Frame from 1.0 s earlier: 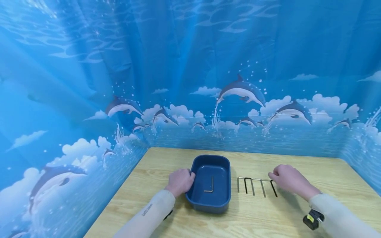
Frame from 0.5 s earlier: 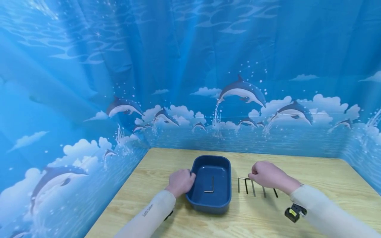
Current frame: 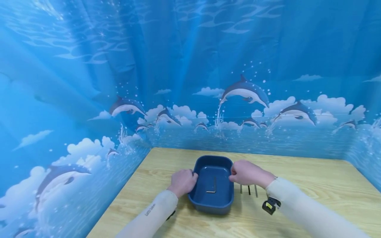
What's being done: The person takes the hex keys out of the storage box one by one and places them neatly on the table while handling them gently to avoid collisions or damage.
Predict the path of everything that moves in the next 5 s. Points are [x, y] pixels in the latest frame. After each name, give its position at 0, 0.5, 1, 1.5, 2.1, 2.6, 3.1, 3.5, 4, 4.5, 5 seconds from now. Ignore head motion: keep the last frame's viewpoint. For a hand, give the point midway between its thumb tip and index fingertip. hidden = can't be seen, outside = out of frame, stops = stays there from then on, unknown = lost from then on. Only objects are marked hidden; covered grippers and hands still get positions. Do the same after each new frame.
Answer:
silver L-shaped hex key: [215, 186] [215, 186] [215, 186] [215, 186] [211, 190] [212, 188] [214, 187] [216, 186] [220, 184] [228, 179] [246, 180]
right hand: [234, 178] [223, 177] [213, 178] [212, 185] [211, 185] [211, 185] [207, 186] [208, 184] [213, 181] [223, 175] [242, 175]

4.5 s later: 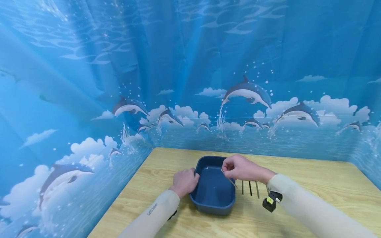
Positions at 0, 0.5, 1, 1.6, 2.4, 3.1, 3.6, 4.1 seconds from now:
silver L-shaped hex key: [230, 179] [249, 181] [267, 185] [285, 192] [291, 199] [289, 195] stops
right hand: [225, 175] [244, 175] [261, 179] [279, 186] [289, 194] stops

